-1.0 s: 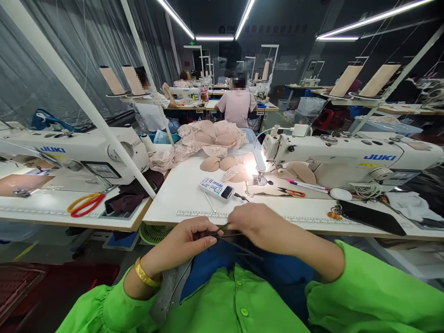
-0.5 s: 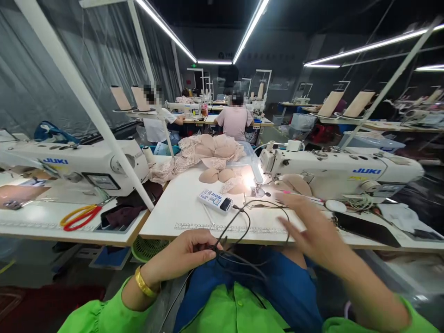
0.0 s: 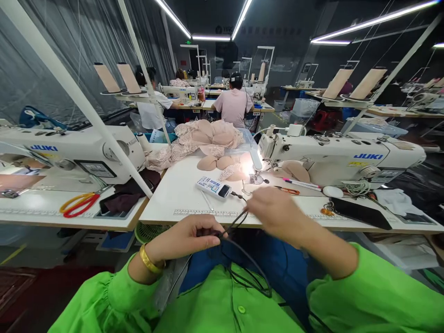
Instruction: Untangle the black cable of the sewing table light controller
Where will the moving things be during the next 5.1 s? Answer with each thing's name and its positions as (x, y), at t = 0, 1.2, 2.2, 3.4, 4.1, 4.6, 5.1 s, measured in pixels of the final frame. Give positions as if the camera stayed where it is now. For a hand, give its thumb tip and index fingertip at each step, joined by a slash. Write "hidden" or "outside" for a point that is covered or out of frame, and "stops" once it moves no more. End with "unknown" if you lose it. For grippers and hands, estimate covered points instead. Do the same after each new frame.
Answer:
black cable: (234, 242) (243, 227) (236, 196) (239, 219) (241, 230) (230, 224) (237, 247)
white charger plug: hidden (194, 248) (195, 232) (194, 244) hidden hidden hidden
left hand: (222, 240)/(225, 239) (225, 221)/(232, 212) (216, 204)/(214, 190) (217, 221)/(212, 211) (222, 223)/(218, 222) (202, 231)/(199, 228) (223, 237)/(223, 235)
right hand: (251, 209)/(255, 217) (246, 198)/(250, 209) (225, 222)/(225, 232) (238, 192)/(237, 196) (292, 253)/(273, 251) (391, 154)/(373, 146) (264, 223)/(252, 205)

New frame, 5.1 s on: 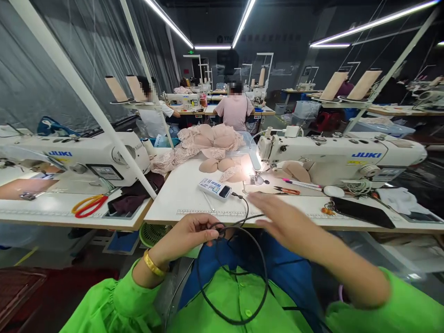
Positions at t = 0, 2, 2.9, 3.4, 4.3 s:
black cable: (234, 242) (233, 237) (214, 222) (209, 234) (228, 236)
right hand: (260, 220)/(248, 203) (253, 211)/(242, 212) (256, 208)/(258, 216) (269, 214)/(267, 211) (302, 241)/(296, 256)

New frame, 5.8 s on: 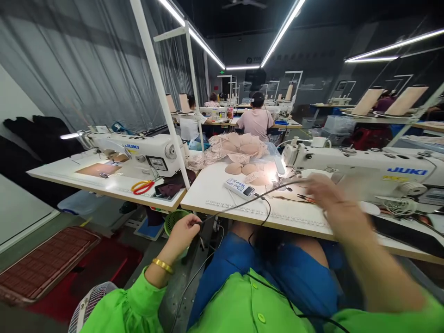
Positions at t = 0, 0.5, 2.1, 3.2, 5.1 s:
black cable: (239, 204) (246, 214) (247, 238) (286, 262) (278, 291)
white charger plug: hidden hidden (182, 230) hidden (210, 244)
left hand: (203, 228)/(203, 226) (223, 222)/(223, 220) (212, 242)/(215, 242) (210, 239)/(212, 237) (211, 243)/(210, 243)

